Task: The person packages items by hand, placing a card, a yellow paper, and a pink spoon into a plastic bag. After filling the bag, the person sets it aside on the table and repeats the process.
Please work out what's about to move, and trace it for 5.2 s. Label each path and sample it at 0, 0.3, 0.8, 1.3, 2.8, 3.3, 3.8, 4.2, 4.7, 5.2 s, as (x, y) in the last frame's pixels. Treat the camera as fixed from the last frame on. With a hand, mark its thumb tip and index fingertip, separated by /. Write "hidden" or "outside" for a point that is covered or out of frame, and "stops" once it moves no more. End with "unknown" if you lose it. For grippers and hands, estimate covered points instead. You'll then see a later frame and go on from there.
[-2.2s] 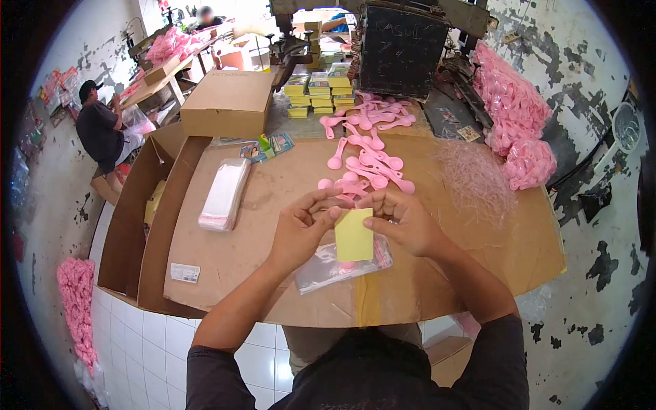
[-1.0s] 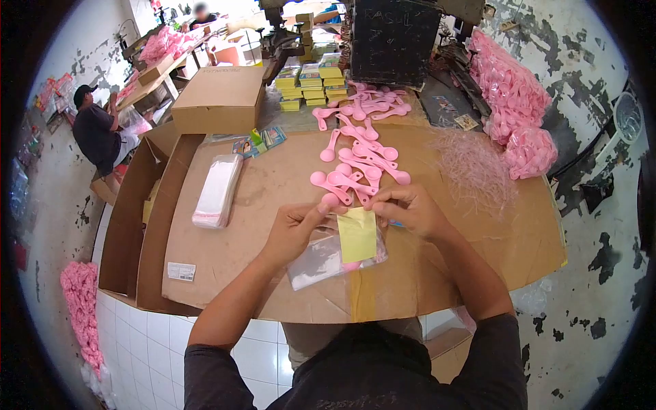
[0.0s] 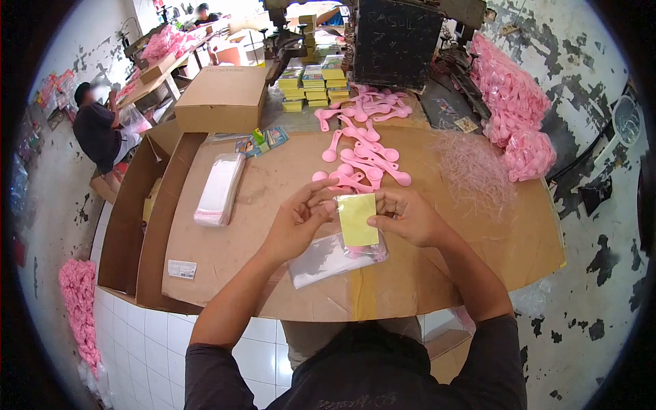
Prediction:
clear packet with yellow-backed card and pink spoon: (358, 222) (302, 169) hidden hidden hidden hidden hidden hidden hidden hidden
blue picture card with yellow back: hidden (405, 216) (405, 211) (404, 204) (364, 229) (342, 247) (336, 235) (340, 242) (342, 248) (340, 248)
pink plastic spoon: (387, 169) (387, 169) (387, 169) (387, 169) (387, 169) (386, 176) (385, 183) (382, 186) (373, 200) (367, 204)
left hand: (339, 202)/(345, 187) (280, 178)/(283, 169) (340, 231)/(335, 210) (342, 239)/(342, 228) (356, 234)/(360, 213) (349, 225)/(353, 212) (341, 213)/(344, 201) (344, 220)/(348, 207) (347, 223)/(352, 216) (346, 220)/(352, 215)
right hand: (370, 223)/(360, 204) (387, 196)/(379, 183) (409, 213)/(407, 198) (404, 202)/(405, 196) (382, 218)/(377, 207) (376, 194)/(372, 181) (406, 169)/(400, 163) (403, 175)/(395, 167) (391, 180)/(382, 167) (382, 186)/(370, 170)

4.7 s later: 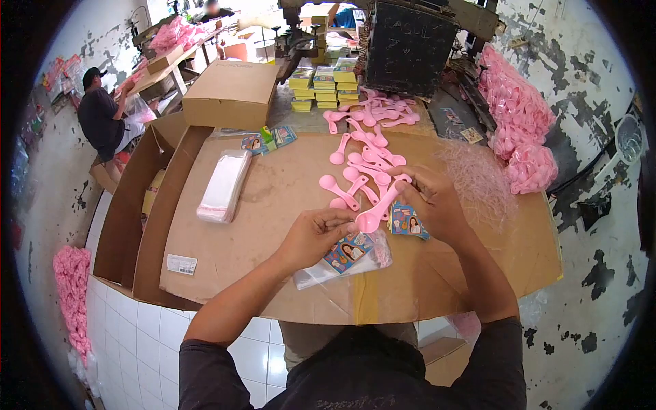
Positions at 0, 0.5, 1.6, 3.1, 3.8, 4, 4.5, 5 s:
clear plastic bag: (339, 258) (339, 259) (357, 231) (358, 241) (367, 236) (371, 241) (372, 242) (364, 222)
blue picture card with yellow back: (348, 251) (347, 251) (362, 232) (357, 241) (366, 236) (370, 240) (371, 241) (363, 220)
pink plastic spoon: (382, 206) (377, 209) (358, 230) (355, 247) (361, 244) (364, 248) (366, 249) (359, 232)
left hand: (354, 227)/(360, 220) (354, 224)/(359, 219) (351, 219)/(357, 198) (346, 210)/(352, 199) (348, 217)/(354, 207) (348, 221)/(356, 211) (352, 223)/(358, 214) (348, 224)/(349, 213)
right hand: (401, 187)/(393, 174) (393, 192)/(382, 176) (371, 202)/(371, 190) (398, 222)/(392, 201) (384, 215)/(375, 209) (388, 216)/(378, 211) (388, 221)/(379, 212) (387, 219)/(377, 199)

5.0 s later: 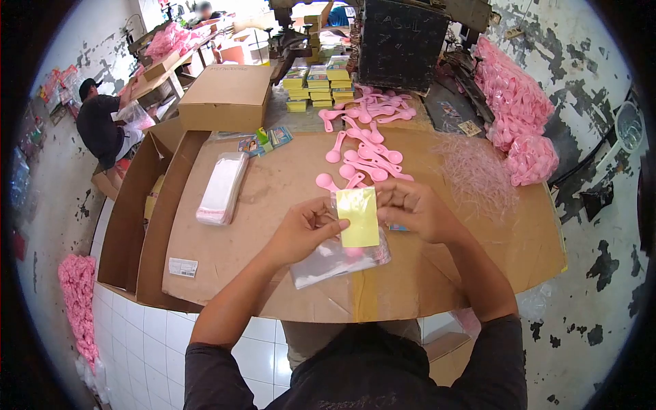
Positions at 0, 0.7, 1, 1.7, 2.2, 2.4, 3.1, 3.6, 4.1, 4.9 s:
clear plastic bag: (340, 262) (341, 253) (340, 251) (333, 253) (340, 251) (338, 255) (336, 256) (337, 248) (339, 258) (342, 236)
blue picture card with yellow back: hidden (409, 215) (411, 210) (385, 231) (392, 209) (389, 213) (346, 247) (345, 238) (346, 250) (355, 241)
pink plastic spoon: hidden hidden hidden hidden hidden hidden hidden (391, 170) (366, 197) (353, 225)
left hand: (342, 222)/(344, 211) (348, 232)/(346, 217) (346, 231)/(343, 223) (334, 222)/(333, 218) (349, 220)/(346, 203) (350, 227)/(350, 205) (351, 226)/(353, 207) (347, 219)/(350, 204) (349, 222)/(355, 213) (342, 226)/(349, 199)
right hand: (381, 216)/(371, 195) (413, 213)/(410, 200) (416, 201)/(414, 193) (394, 230)/(386, 222) (401, 208)/(395, 191) (400, 210)/(392, 195) (390, 197)/(385, 190) (391, 171)/(388, 150) (369, 192)/(375, 155) (367, 208)/(366, 197)

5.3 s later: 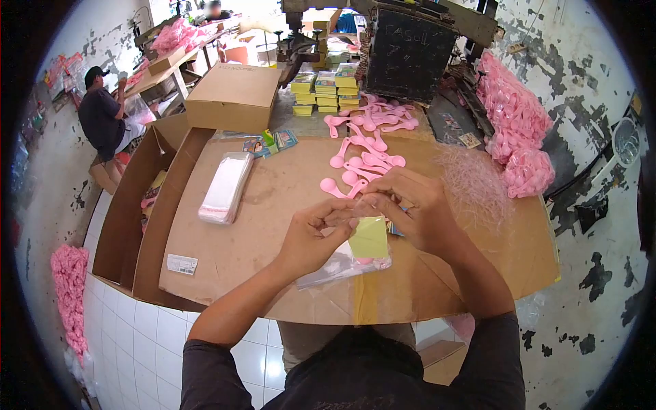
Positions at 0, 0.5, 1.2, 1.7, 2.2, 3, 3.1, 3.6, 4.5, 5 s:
clear plastic bag: (367, 237) (363, 245) (353, 235) (363, 236) (369, 238) (371, 244) (370, 244) (368, 231) hidden hidden
blue picture card with yellow back: (369, 237) (363, 247) (353, 235) (363, 236) (369, 238) (371, 243) (371, 242) (368, 229) hidden hidden
pink plastic spoon: (365, 241) (359, 251) (351, 242) (360, 243) (365, 246) (368, 252) (367, 252) (365, 238) hidden hidden
clear plastic bag: hidden hidden hidden hidden hidden hidden hidden (344, 265) (345, 257) (343, 248)
blue picture card with yellow back: (411, 223) (411, 223) (411, 223) hidden hidden hidden hidden hidden (413, 219) (398, 214)
left hand: (352, 222)/(359, 206) (351, 218)/(354, 197) (336, 205)/(339, 186) (346, 210)/(349, 196) (351, 221)/(357, 213) (352, 225)/(360, 217) (352, 224)/(360, 216) (356, 215)/(361, 210) (352, 239)/(349, 224) (347, 225)/(348, 215)
right hand: (373, 202)/(374, 190) (367, 211)/(363, 191) (477, 166)/(476, 158) (372, 227)/(363, 209) (382, 216)/(374, 213) (386, 223)/(379, 219) (385, 223)/(379, 220) (379, 235)/(370, 208) (418, 219)/(418, 209) (408, 214)/(404, 206)

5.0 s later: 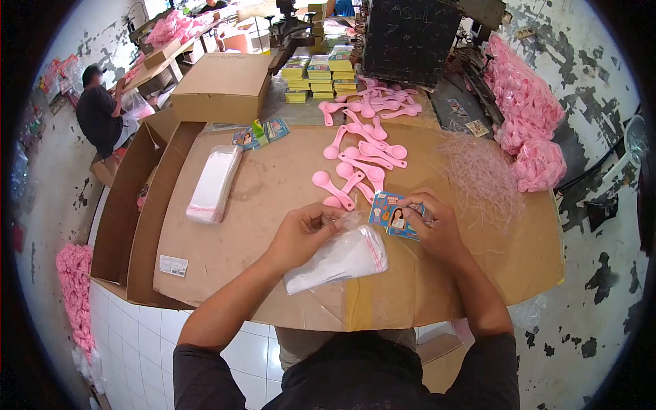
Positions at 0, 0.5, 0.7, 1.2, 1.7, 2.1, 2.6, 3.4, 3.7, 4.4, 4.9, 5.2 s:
clear plastic bag: (334, 252) (332, 260) (328, 265) (329, 269) (328, 264) (330, 258) (333, 264) (335, 233) (342, 247) (367, 263) (353, 261) (349, 266)
blue picture card with yellow back: (397, 213) (389, 214) (382, 229) (343, 258) (338, 255) (338, 248) (340, 256) hidden hidden (372, 268) (354, 262) (351, 268)
pink plastic spoon: hidden hidden hidden hidden hidden (372, 189) (364, 209) (343, 208) (349, 222) (367, 248) (347, 260) hidden
left hand: (339, 226)/(341, 213) (346, 226)/(345, 207) (350, 233)/(351, 209) (350, 241)/(355, 214) (348, 233)/(354, 214) (344, 228)/(350, 209) (346, 230)/(354, 218) (336, 220)/(345, 195) (355, 242)/(360, 205) (358, 223)/(361, 186) (354, 228)/(357, 192) (356, 240)/(352, 193)
right hand: (408, 214)/(404, 205) (401, 216)/(399, 194) (394, 227)/(388, 205) (376, 241)/(372, 238) (366, 173)/(365, 157) (370, 193)/(368, 154) (367, 205)/(378, 169) (372, 234)/(359, 229) (379, 215)/(373, 202) (376, 216)/(372, 197) (377, 205)/(372, 185) (362, 215)/(360, 193)

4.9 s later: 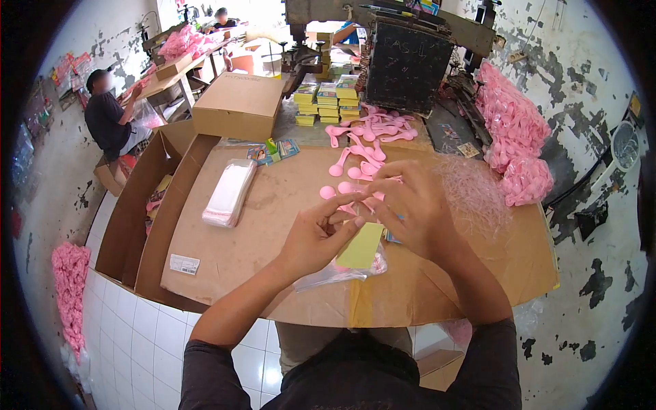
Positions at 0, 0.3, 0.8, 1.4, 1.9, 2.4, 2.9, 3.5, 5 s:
clear plastic bag: (360, 245) (356, 252) (364, 253) (354, 253) (352, 230) (353, 241) (364, 237) (369, 242) (284, 200)
blue picture card with yellow back: (360, 246) (357, 254) (366, 256) (355, 255) (352, 230) (353, 240) (364, 236) (369, 241) (283, 196)
pink plastic spoon: (354, 249) hidden hidden hidden (349, 235) (349, 249) (358, 245) (364, 248) (290, 214)
left hand: (359, 224)/(361, 196) (360, 236)/(357, 198) (375, 236)/(379, 200) (368, 238)/(370, 204) (345, 210)/(350, 198) (349, 213)/(355, 205) (353, 215)/(360, 208) (356, 220)/(361, 215) (262, 211)/(265, 204)
right hand: (378, 202)/(374, 186) (366, 214)/(365, 195) (388, 216)/(386, 203) (383, 205)/(386, 199) (499, 194)/(494, 177) (365, 236)/(360, 212) (376, 226)/(370, 213) (385, 221)/(379, 215) (409, 218)/(405, 202)

